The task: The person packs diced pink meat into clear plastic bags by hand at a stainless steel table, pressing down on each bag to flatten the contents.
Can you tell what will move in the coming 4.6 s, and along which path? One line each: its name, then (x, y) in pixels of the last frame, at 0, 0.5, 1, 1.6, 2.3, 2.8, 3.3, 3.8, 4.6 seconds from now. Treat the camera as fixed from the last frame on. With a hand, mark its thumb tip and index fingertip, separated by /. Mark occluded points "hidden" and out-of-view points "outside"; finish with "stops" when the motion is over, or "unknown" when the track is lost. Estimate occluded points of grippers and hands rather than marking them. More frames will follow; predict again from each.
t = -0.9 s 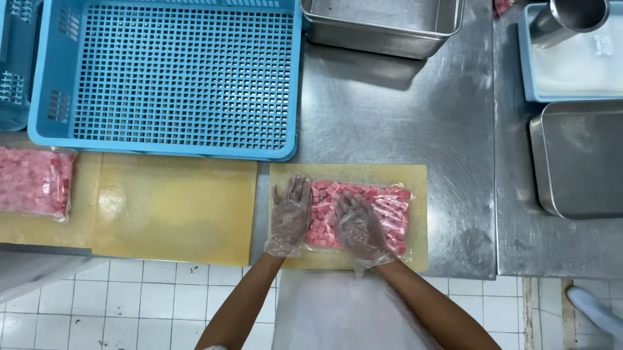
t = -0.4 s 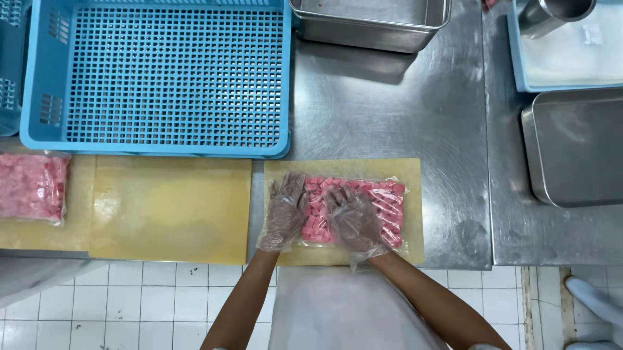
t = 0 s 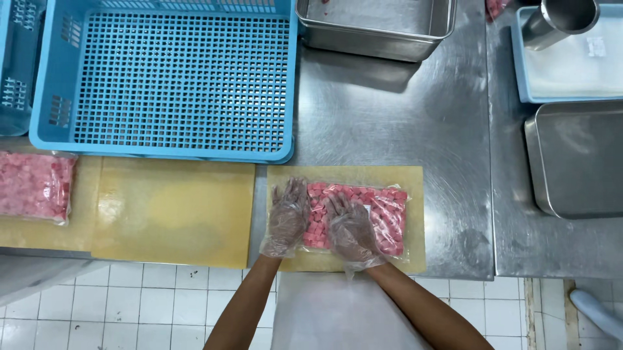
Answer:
left hand: (308, 203)/(307, 183) (307, 203)/(306, 177) (300, 217)/(307, 183) (302, 224)/(307, 192) (305, 211)/(310, 181) (307, 206)/(310, 180) (303, 218)/(309, 185) stops
right hand: (356, 203)/(341, 191) (355, 202)/(350, 186) (376, 200)/(379, 182) (362, 220)/(368, 193) (398, 203)/(400, 211) (406, 194)/(421, 191) (387, 209)/(401, 210) (384, 202)/(398, 201) (405, 196)/(409, 197)

